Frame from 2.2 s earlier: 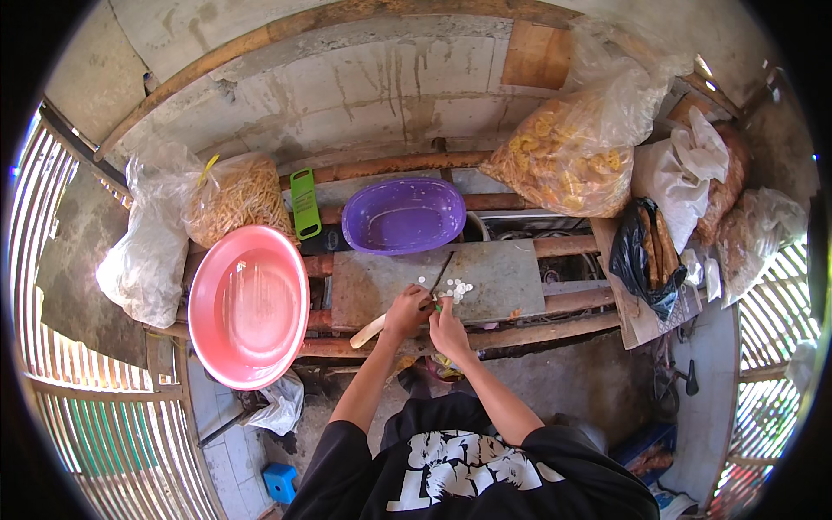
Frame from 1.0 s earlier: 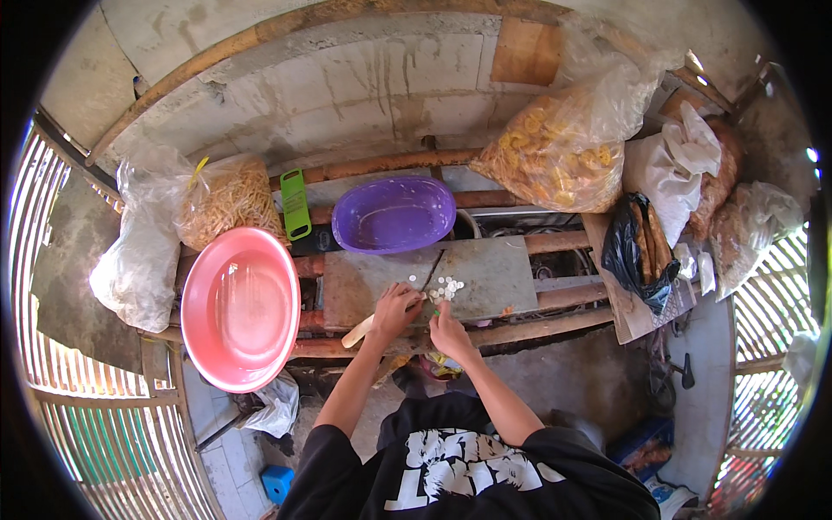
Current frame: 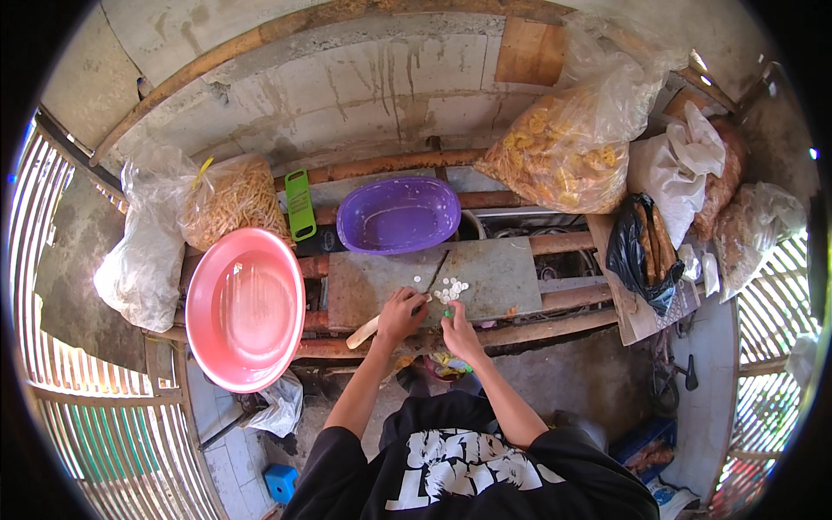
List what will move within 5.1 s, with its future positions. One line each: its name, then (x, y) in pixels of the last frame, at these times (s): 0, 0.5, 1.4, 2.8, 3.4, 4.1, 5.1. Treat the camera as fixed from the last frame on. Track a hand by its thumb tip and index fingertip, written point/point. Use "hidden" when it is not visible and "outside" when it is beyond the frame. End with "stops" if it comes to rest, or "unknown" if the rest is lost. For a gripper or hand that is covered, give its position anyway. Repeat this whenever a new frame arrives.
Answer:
green-handled knife: (447, 312) (435, 307) (434, 307) (440, 309) (432, 307) (431, 305) (435, 310)
right hand: (445, 321)/(451, 309) (436, 318)/(440, 309) (434, 318)/(439, 309) (438, 321)/(441, 308) (432, 317)/(436, 306) (432, 315)/(435, 305) (437, 321)/(439, 312)

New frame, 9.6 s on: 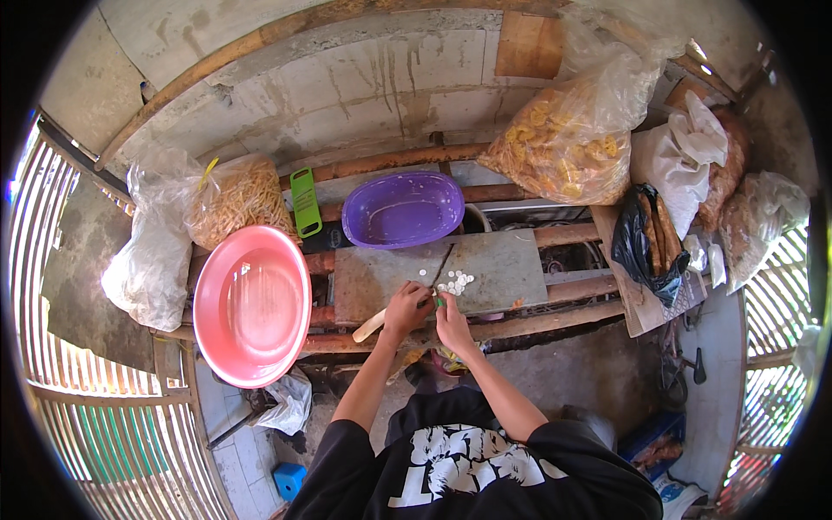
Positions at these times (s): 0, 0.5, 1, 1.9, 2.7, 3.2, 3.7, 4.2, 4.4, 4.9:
green-handled knife: (439, 302) (438, 301) (439, 301) (436, 304) (428, 307) (424, 314) (462, 315) (471, 315) (458, 314) (453, 311)
long peeled cassava root: (380, 318) (380, 319) (380, 319) (380, 320) (371, 324) (367, 328) (389, 327) stops
right hand: (439, 312)/(441, 298) (438, 311)/(440, 297) (438, 312)/(441, 298) (436, 315)/(437, 305) (430, 320)/(431, 306) (427, 327)/(428, 312) (463, 327)/(459, 311) (470, 327)/(474, 321) (459, 325)/(462, 319) (453, 324)/(457, 319)

